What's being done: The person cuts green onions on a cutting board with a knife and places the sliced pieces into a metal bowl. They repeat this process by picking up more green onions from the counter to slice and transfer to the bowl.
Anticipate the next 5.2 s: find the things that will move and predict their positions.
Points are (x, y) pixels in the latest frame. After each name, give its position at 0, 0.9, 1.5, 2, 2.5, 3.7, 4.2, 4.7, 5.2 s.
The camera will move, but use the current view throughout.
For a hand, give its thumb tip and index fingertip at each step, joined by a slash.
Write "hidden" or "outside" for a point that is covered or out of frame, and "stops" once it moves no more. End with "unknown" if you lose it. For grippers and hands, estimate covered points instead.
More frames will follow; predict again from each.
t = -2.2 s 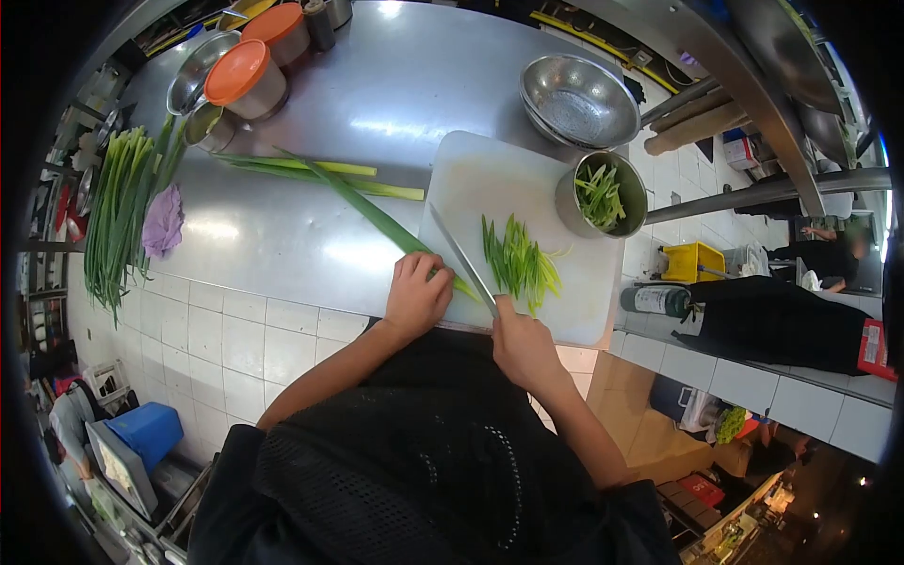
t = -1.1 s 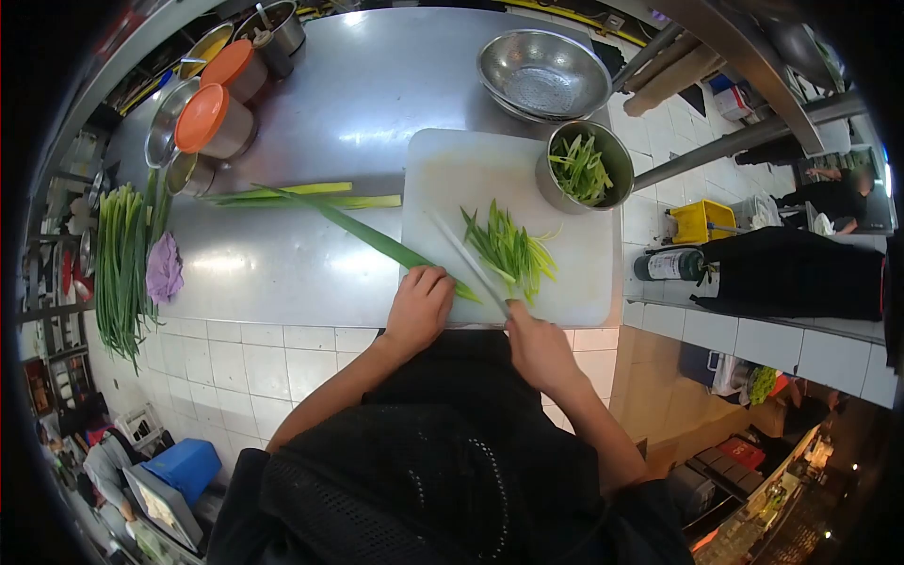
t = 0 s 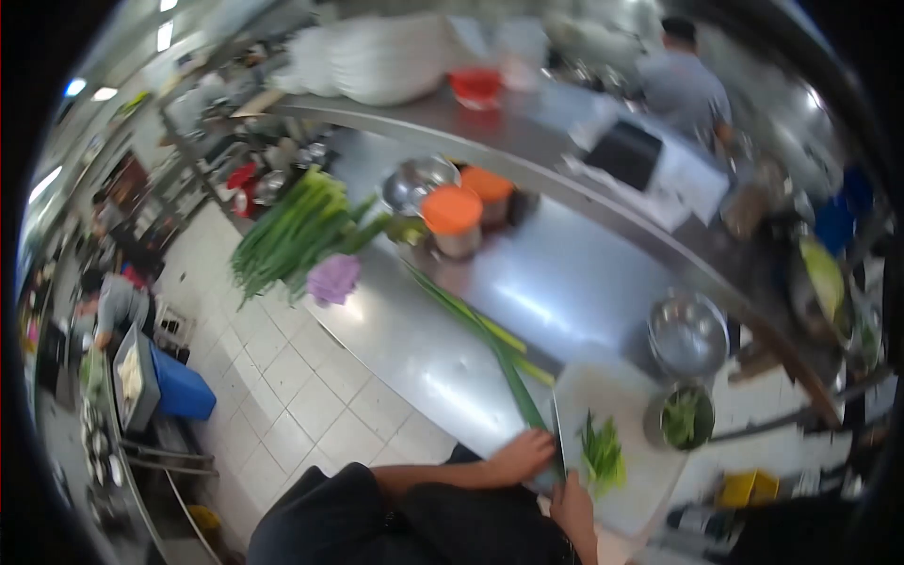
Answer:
steel kitchen cleaver: (559, 441) (573, 448) (558, 443) (568, 445) (579, 460) (565, 444) (611, 462) (571, 464) (567, 454)
dark green onion leaf: (518, 388) (521, 392) (521, 393) (523, 397) (535, 407) (533, 404) (550, 419) stops
pile of sliced green onions: (603, 453) (603, 453) (603, 453) (603, 453) (603, 453) (603, 453) (626, 454) (615, 452) (615, 452)
left hand: (544, 464)/(550, 452) (544, 450)/(552, 441) (545, 450)/(552, 440) (549, 451)/(555, 442) (559, 460)/(567, 453) (553, 460)/(561, 452) (561, 458)/(569, 450) stops
right hand: (560, 488)/(568, 474) (572, 490)/(581, 477) (561, 483)/(568, 471) (572, 475)/(576, 468) (585, 508)/(592, 489) (568, 485)/(576, 477) (606, 511)/(614, 497) (571, 515)/(581, 497) (568, 505)/(575, 491)

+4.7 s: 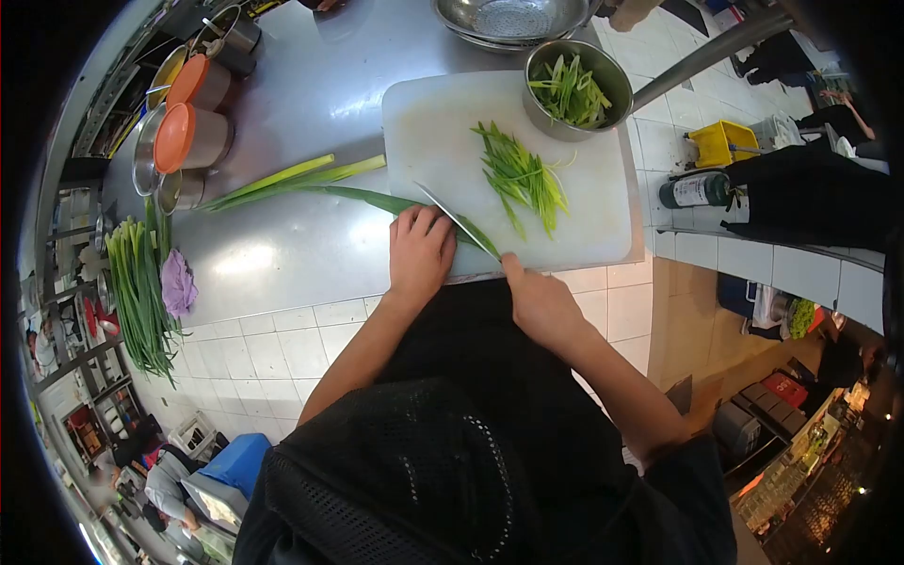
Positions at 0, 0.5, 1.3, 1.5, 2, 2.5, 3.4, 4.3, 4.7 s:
steel kitchen cleaver: (469, 232) (454, 224) (473, 259) (473, 253) (487, 214) (463, 198) (456, 199) (472, 216) (472, 216)
dark green onion leaf: (398, 206) (393, 205) (389, 203) (388, 203) (381, 203) (369, 204) (371, 212) (368, 210) (363, 212)
left hand: (450, 234)/(450, 219) (442, 235)/(444, 218) (432, 230)/(430, 214) (431, 230)/(430, 213) (433, 230)/(432, 213) (432, 232)/(429, 216) (444, 238)/(462, 197) (453, 242)/(455, 198) (443, 238)/(447, 205)
right hand: (520, 290)/(514, 261) (506, 281)/(502, 259) (519, 325)/(509, 284) (523, 316)/(518, 292) (528, 249)/(536, 233) (501, 254)/(510, 247) (496, 252)/(498, 241) unknown

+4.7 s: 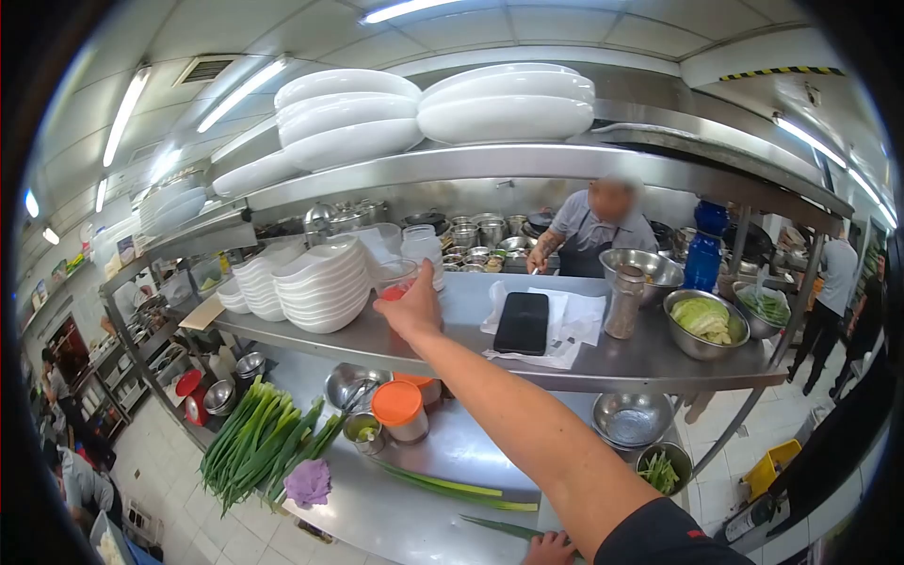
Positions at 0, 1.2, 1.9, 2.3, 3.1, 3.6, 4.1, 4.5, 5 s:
steel kitchen cleaver: (596, 541) (596, 541) (592, 536) (589, 535) (595, 560) (610, 532) (593, 560) (603, 540) (583, 557)
dark green onion leaf: (520, 531) hidden (542, 530) stops
clear plastic cup of red drink: (394, 282) (417, 293) (417, 293) hidden hidden hidden hidden hidden hidden

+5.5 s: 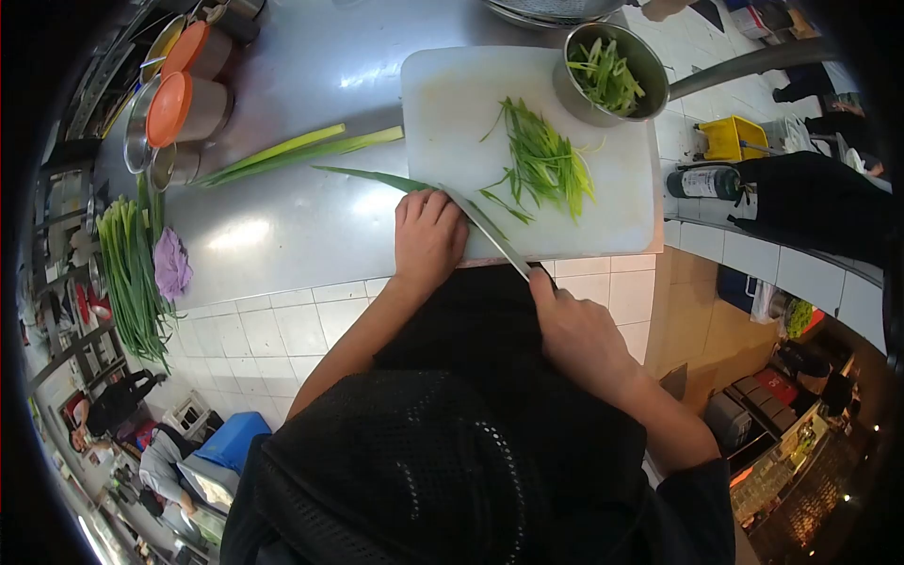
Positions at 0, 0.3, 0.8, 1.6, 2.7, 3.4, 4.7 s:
steel kitchen cleaver: (494, 240) (473, 188) (472, 202) (476, 215) (497, 238) (461, 202) (504, 175)
dark green onion leaf: (412, 186) (415, 187) (412, 186) (423, 192) (439, 200) (430, 195) (450, 202)
right hand: (547, 311)/(539, 276) (519, 245)/(521, 223) (522, 261)/(520, 240) (534, 280)/(526, 253) (551, 315)/(547, 282) (511, 262)/(510, 237) (545, 250)/(546, 225)

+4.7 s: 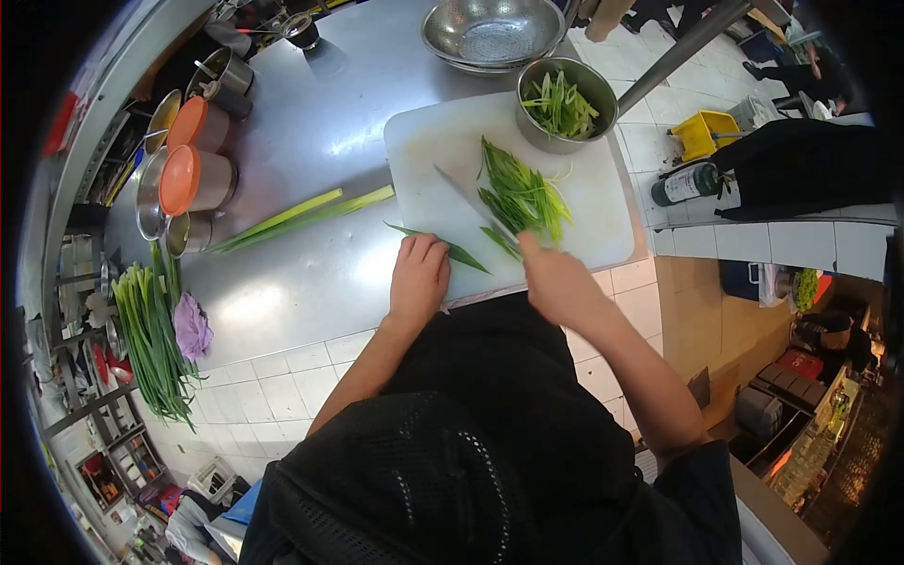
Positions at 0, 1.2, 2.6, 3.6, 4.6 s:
steel kitchen cleaver: (484, 213) (473, 270) (484, 208) (547, 288) (566, 246)
pile of sliced green onions: (521, 195) (521, 195) (521, 195) (521, 195) (503, 191)
left hand: (443, 260)/(445, 247) (452, 263)/(454, 252) (408, 238)/(409, 225) (665, 151)/(662, 145) (537, 206)/(495, 173)
right hand: (531, 273)/(528, 251) (523, 333)/(514, 300) (513, 259)/(520, 244) (598, 303)/(602, 266) (584, 289)/(577, 281)

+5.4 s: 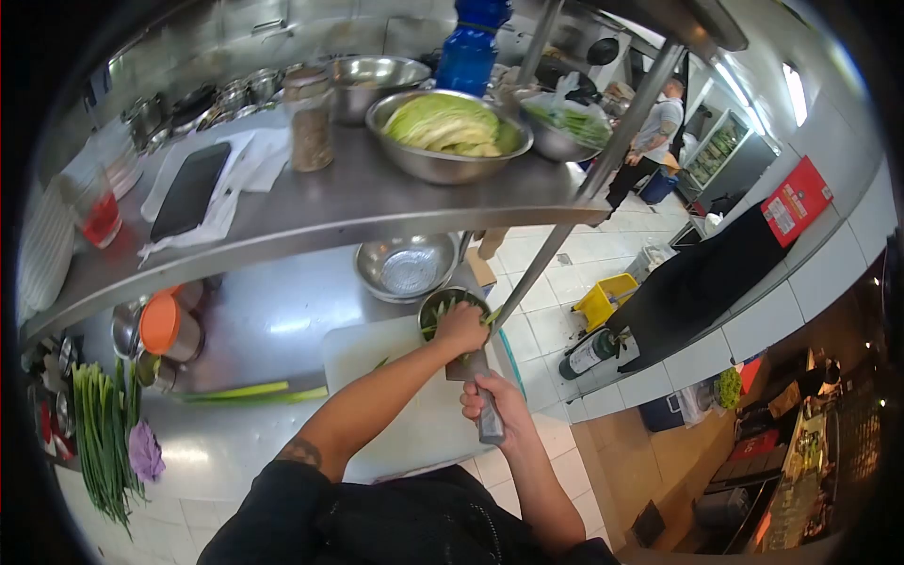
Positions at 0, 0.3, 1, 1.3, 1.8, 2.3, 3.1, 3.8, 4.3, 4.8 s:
steel kitchen cleaver: (468, 363) (493, 389) (510, 402) (484, 419) (480, 414) (477, 415) (468, 407) (462, 408) (422, 434) (409, 438)
light green onion stalk: (237, 391) (237, 391) (237, 391) (237, 391) (237, 391) (237, 391) (237, 391) (236, 389) (327, 405) (331, 416)
left hand: (481, 323)/(478, 310) (465, 329)/(470, 315) (394, 337)/(388, 326) (418, 383)/(416, 368) (414, 344)/(414, 339) (433, 320)/(431, 305) (454, 343)/(457, 343) (258, 387)/(261, 379) (379, 450)/(382, 441) (386, 453)/(389, 443)
right hand: (479, 380)/(477, 380) (533, 418)/(516, 411) (518, 453)/(516, 433) (493, 459)/(493, 450) (488, 451)/(490, 438) (487, 453)/(492, 438) (486, 451)/(486, 434) (474, 446)/(474, 428) (445, 467)/(443, 456) (442, 466)/(439, 450)

